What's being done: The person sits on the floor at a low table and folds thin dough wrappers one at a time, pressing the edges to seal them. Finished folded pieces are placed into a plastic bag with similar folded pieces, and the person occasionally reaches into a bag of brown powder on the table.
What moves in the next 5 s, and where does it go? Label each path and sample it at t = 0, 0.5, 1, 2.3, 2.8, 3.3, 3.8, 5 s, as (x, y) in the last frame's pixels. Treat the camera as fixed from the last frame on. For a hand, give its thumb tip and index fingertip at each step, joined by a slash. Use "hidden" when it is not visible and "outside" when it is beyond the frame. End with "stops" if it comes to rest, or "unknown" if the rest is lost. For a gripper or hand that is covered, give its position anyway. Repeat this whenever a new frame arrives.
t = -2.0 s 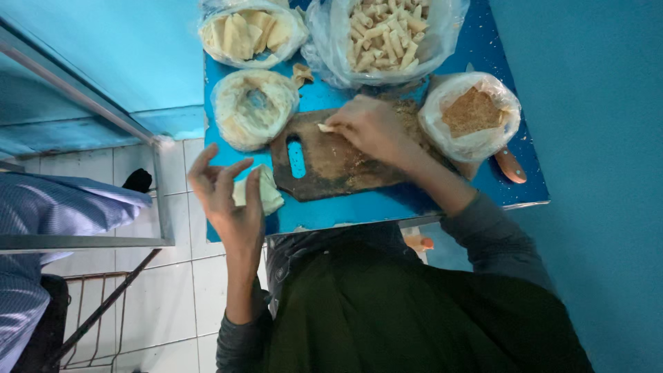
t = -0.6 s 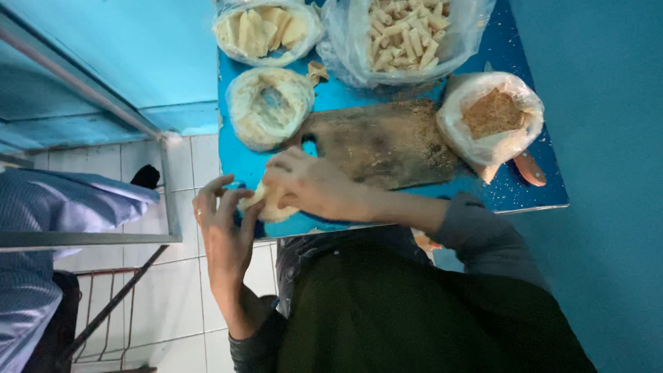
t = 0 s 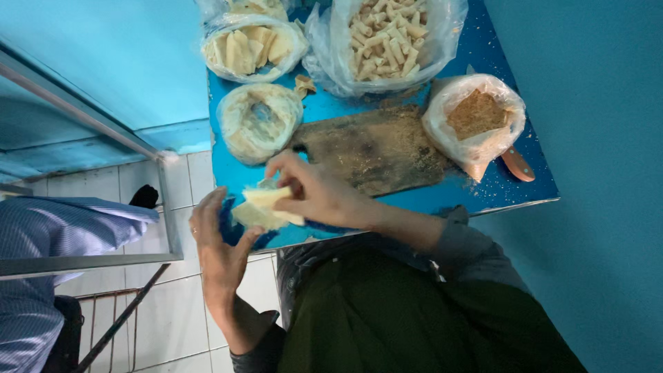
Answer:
stack of thin dough wrappers: (271, 204) (334, 172) (313, 195) (330, 185) (318, 188) (281, 198) (312, 190) (262, 201)
thin dough wrapper: hidden hidden hidden hidden (339, 175) (346, 144) (342, 155) (342, 155)
left hand: (264, 228)/(227, 193) (270, 208)/(260, 193) (263, 206)/(258, 195) (310, 193)/(321, 184) (311, 197)/(317, 185) (265, 215)/(268, 203) (294, 211)/(313, 197) (261, 193)/(243, 174)
right hand: (283, 209)/(277, 175) (341, 176)/(344, 149) (322, 196)/(321, 175) (338, 180)/(334, 148) (349, 173)/(347, 166) (359, 160)/(359, 147) (331, 211)/(333, 191) (348, 184)/(343, 172)

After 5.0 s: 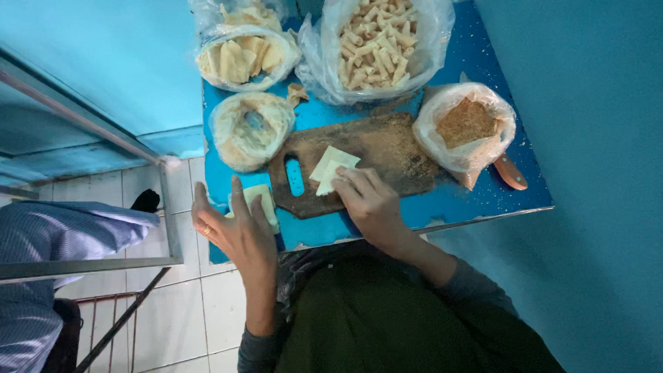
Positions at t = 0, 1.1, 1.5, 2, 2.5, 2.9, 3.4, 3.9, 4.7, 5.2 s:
thin dough wrapper: (330, 180) (346, 173) (345, 176) (347, 176) (341, 179) stops
left hand: (256, 199)/(237, 180) (354, 194)/(342, 180) (357, 193)/(342, 177) (354, 196)/(341, 178) (349, 202)/(335, 183) (334, 202)/(324, 190) (305, 194)/(302, 187) (314, 191)/(304, 184) (317, 188)/(314, 188) (325, 187)/(324, 178)
right hand: (343, 191)/(337, 179) (281, 142)/(283, 144) (276, 136)/(274, 137) (314, 144)/(306, 151) (346, 179)/(328, 151) (366, 196)/(353, 172) (471, 126)/(466, 99) (448, 121)/(465, 105) (364, 172)/(362, 151) (351, 179)/(353, 154)

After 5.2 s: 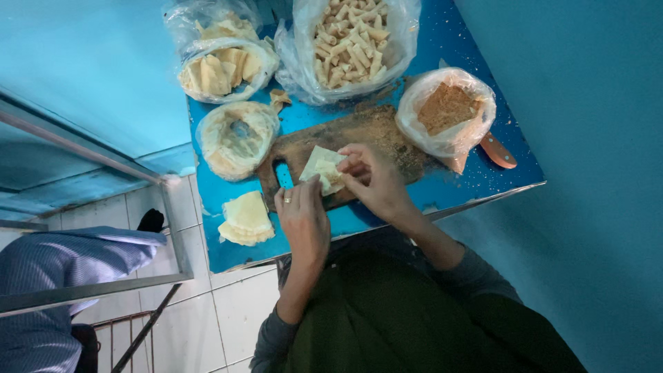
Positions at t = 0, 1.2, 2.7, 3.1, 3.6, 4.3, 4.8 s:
thin dough wrapper: (330, 175) (322, 169) (319, 170) (323, 168) (319, 167) (319, 155) hidden
left hand: (319, 187)/(317, 179) (319, 175)/(310, 171) (317, 174)/(313, 169) (320, 177)/(315, 168) (320, 183)/(315, 162) (323, 191)/(320, 183) (326, 187)/(319, 179)
right hand: (344, 176)/(344, 152) (327, 170)/(325, 156) (332, 179)/(330, 169) (328, 161)/(328, 153) (325, 161)/(325, 153) (322, 142)/(320, 135) (357, 61)/(358, 38)

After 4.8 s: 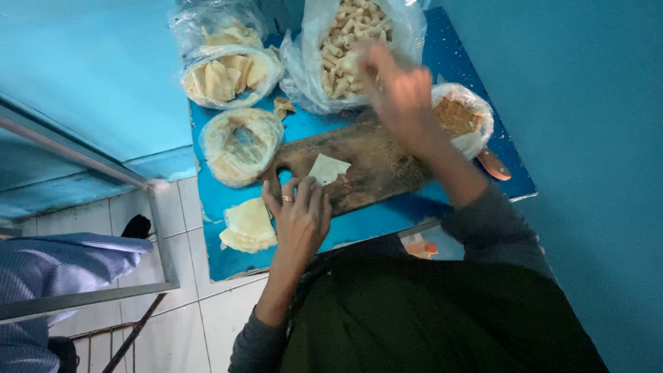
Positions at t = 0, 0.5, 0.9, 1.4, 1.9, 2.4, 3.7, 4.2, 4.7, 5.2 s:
left hand: (324, 195)/(317, 187) (326, 194)/(316, 187) (328, 195)/(316, 185) (325, 196)/(317, 191) (305, 190)/(296, 185) (308, 193)/(305, 190) (311, 183)/(311, 174) (311, 176)/(309, 169) (311, 169)/(307, 166) (306, 168)/(306, 154)
right hand: (358, 73)/(360, 51) (369, 49)/(365, 12) (373, 46)/(366, 29) (427, 139)/(427, 124) (430, 125)/(446, 116) (326, 195)/(315, 179) (329, 169)/(326, 150) (333, 180)/(323, 153) (321, 171)/(319, 150) (319, 162)/(315, 147)

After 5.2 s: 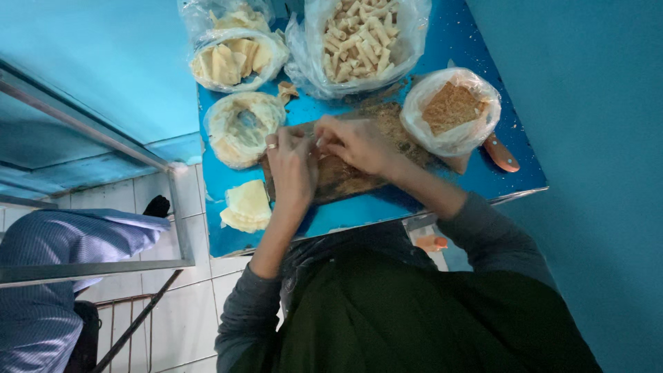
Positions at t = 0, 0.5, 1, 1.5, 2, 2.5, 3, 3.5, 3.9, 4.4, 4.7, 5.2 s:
thin dough wrapper: (317, 145) (320, 160) (324, 175) (325, 176) (327, 174) (329, 172) (327, 173) (327, 171) (328, 168) (327, 158) (328, 186) hidden
left hand: (313, 155)/(314, 141) (311, 168)/(310, 154) (319, 181)/(315, 174) (309, 194)/(306, 183) (317, 193)/(318, 176) (321, 181)/(325, 170) (319, 180)/(320, 173) (323, 175)/(323, 166) (301, 172)/(298, 157) (278, 206)/(271, 193) (312, 195)/(309, 176) (312, 193)/(303, 173)
right hand: (325, 149)/(322, 134) (324, 160)/(323, 147) (333, 175)/(332, 166) (332, 186)/(335, 178) (333, 186)/(333, 178) (334, 178)/(337, 172) (333, 173)/(337, 165) (337, 171)/(338, 162) (331, 162)/(330, 156) (336, 168)/(323, 152) (337, 188)/(325, 162) (379, 64)/(376, 44)

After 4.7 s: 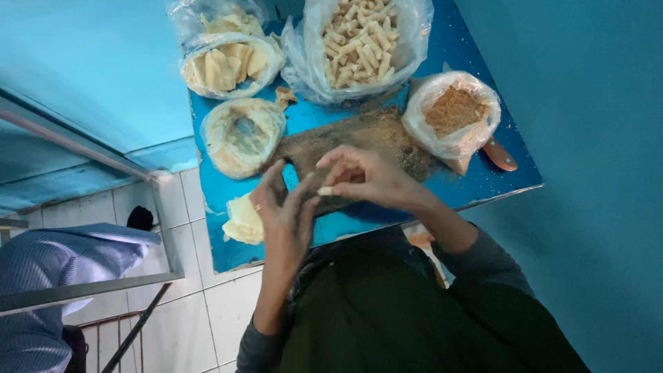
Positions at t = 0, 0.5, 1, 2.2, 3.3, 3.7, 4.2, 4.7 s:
left hand: (311, 200)/(308, 182) (311, 199)/(301, 178) (333, 174)/(325, 152) (353, 107)/(351, 89) (289, 203)/(282, 194) (296, 203)/(291, 194) stops
right hand: (336, 193)/(323, 166) (375, 67)/(372, 48) (350, 146)/(347, 128) (432, 98)/(457, 112) (455, 101)/(456, 103) (447, 113)/(444, 107) (447, 114)/(450, 107) (454, 106)/(439, 125)

